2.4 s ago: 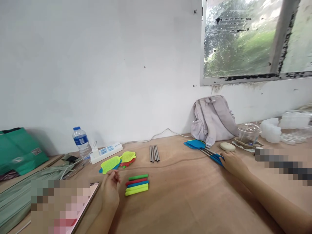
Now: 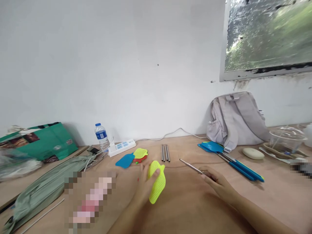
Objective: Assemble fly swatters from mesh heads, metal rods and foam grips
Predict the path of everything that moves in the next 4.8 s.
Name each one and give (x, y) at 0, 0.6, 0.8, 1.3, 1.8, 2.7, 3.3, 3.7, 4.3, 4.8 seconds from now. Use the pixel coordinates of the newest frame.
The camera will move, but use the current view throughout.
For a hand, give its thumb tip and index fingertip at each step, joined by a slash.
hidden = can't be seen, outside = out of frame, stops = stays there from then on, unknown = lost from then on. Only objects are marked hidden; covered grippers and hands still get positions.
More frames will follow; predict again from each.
yellow mesh swatter head: hidden (163, 189) (162, 190) (164, 192) (167, 192) (197, 138) (249, 184) (247, 181) (243, 188) (258, 208)
telescopic metal rod: (196, 170) (194, 180) (195, 183) (196, 186) (197, 191) (205, 168) (200, 185) (200, 188) (202, 197) (210, 213)
yellow foam grip: (144, 188) (144, 188) (144, 188) (144, 188) (144, 188) (150, 189) (168, 193) (170, 196) (183, 205) (190, 219)
right hand: (202, 176)/(201, 179) (201, 184)/(198, 185) (203, 186)/(202, 187) (202, 188)/(201, 191) (201, 191)/(206, 200) (204, 166)/(203, 169) (205, 182)/(200, 183) (206, 177)/(200, 189) (197, 189)/(194, 193) (200, 204)/(198, 214)

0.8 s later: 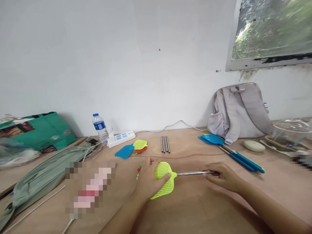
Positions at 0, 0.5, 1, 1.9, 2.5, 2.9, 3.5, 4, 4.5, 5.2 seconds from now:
yellow mesh swatter head: (162, 179) (164, 182) (167, 182) (200, 129) (255, 175) (254, 172) (248, 179) (267, 199) (244, 174) (160, 172)
telescopic metal rod: (196, 173) (197, 177) (198, 181) (206, 159) (203, 177) (203, 179) (205, 188) (213, 204) (203, 186) (195, 178)
yellow foam grip: (145, 178) (145, 178) (145, 178) (151, 179) (169, 183) (170, 185) (184, 193) (191, 207) (183, 192) (206, 177)
left hand: (169, 173)/(164, 164) (171, 177)/(164, 172) (174, 178)/(167, 173) (157, 180)/(155, 180) (173, 181)/(175, 185) (175, 186)/(178, 183) (189, 194)/(187, 196) (196, 211)/(194, 213) (189, 192)/(183, 189) (179, 182)/(186, 169)
right hand: (204, 176)/(202, 177) (202, 178)/(201, 181) (201, 180)/(205, 189) (205, 157)/(204, 160) (206, 172)/(201, 174) (208, 168)/(201, 179) (198, 179)/(194, 183) (201, 193)/(199, 202) (187, 180)/(188, 189) (187, 177)/(187, 180)

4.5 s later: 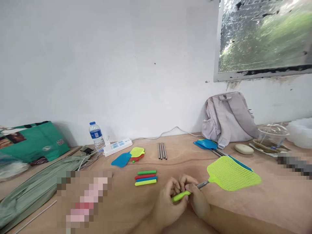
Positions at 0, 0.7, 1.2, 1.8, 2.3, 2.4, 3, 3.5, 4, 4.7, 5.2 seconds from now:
yellow mesh swatter head: (232, 174) (157, 178) (153, 181) (146, 190) (125, 194) (121, 195) (119, 195) (122, 199) (119, 198) (130, 192) (140, 189)
telescopic metal rod: (196, 187) (189, 181) (185, 178) (186, 169) (183, 170) (184, 169) (184, 167) (184, 170) (185, 172) (186, 174) (193, 185)
yellow foam grip: (179, 196) (200, 180) (213, 170) (219, 157) (224, 156) (226, 155) (226, 154) (224, 157) (224, 157) (221, 162) (233, 179)
left hand: (186, 197)/(180, 194) (177, 188)/(182, 174) (175, 181)/(177, 180) (167, 176)/(162, 185) (149, 181)/(147, 189) (148, 182)/(146, 188) (143, 184)/(138, 185) (147, 195)/(143, 191) (147, 196)/(143, 194) (158, 190)/(152, 189) (168, 192)/(163, 190)
right hand: (184, 185)/(185, 194) (184, 182)/(184, 185) (185, 181)/(182, 179) (194, 168)/(192, 167) (200, 166)/(198, 164) (201, 165)/(199, 163) (205, 163)/(203, 163) (201, 166)/(200, 166) (201, 168)/(199, 168) (194, 174)/(197, 175) (176, 189)/(175, 191)

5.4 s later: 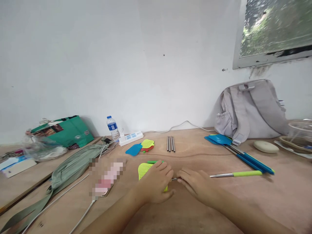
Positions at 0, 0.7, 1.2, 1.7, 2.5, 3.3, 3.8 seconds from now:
yellow mesh swatter head: (150, 176) (152, 175) (154, 178) (137, 175) (122, 164) (98, 161) (82, 164)
telescopic metal rod: (201, 177) (209, 179) (201, 173) (188, 167) (179, 167) (168, 162) (165, 159)
yellow foam grip: (247, 174) (257, 179) (245, 170) (238, 160) (232, 171) (231, 164) (240, 157)
left hand: (175, 190)/(170, 181) (172, 186)/(173, 177) (179, 178)/(176, 179) (161, 172)/(157, 178) (161, 169)/(165, 169) (139, 164)/(142, 164) (125, 164)/(129, 162)
right hand: (180, 180)/(179, 181) (182, 181)/(180, 182) (187, 178)/(187, 174) (194, 167)/(195, 169) (195, 170)/(195, 173) (197, 166)/(195, 164) (202, 161)/(206, 162)

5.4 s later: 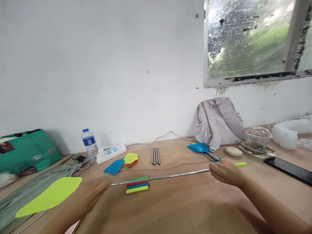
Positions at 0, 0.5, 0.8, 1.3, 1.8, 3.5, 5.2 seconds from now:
yellow mesh swatter head: (51, 196) (62, 191) (63, 193) (49, 197) (55, 203) (93, 194) hidden
telescopic metal rod: (162, 177) (167, 177) (167, 178) (159, 177) (165, 182) (181, 181) hidden
yellow foam grip: (240, 164) (248, 166) (248, 166) (236, 161) (243, 165) (250, 169) hidden
left hand: (107, 187)/(115, 187) (114, 187)/(118, 188) unknown
right hand: (211, 169)/(214, 173) (218, 170)/(221, 174) (219, 171)/(221, 174) (216, 166)/(219, 170) (222, 169)/(226, 174) (245, 171)/(253, 176) unknown

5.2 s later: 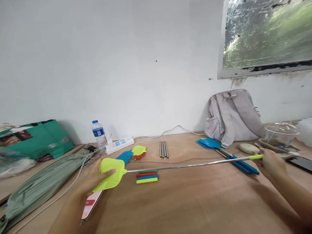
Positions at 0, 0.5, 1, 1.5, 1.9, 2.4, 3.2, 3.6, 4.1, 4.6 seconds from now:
yellow mesh swatter head: hidden (120, 171) (118, 169) (108, 161) (102, 171) (102, 167) (105, 160) (125, 131) (111, 150) (118, 153)
telescopic metal rod: hidden (191, 163) (182, 162) (171, 161) (166, 170) (160, 170) (156, 172) (166, 154) (163, 166) (164, 169)
yellow foam grip: hidden (252, 157) (235, 157) (224, 162) (222, 169) (213, 173) (202, 182) (202, 174) (202, 179) (199, 182)

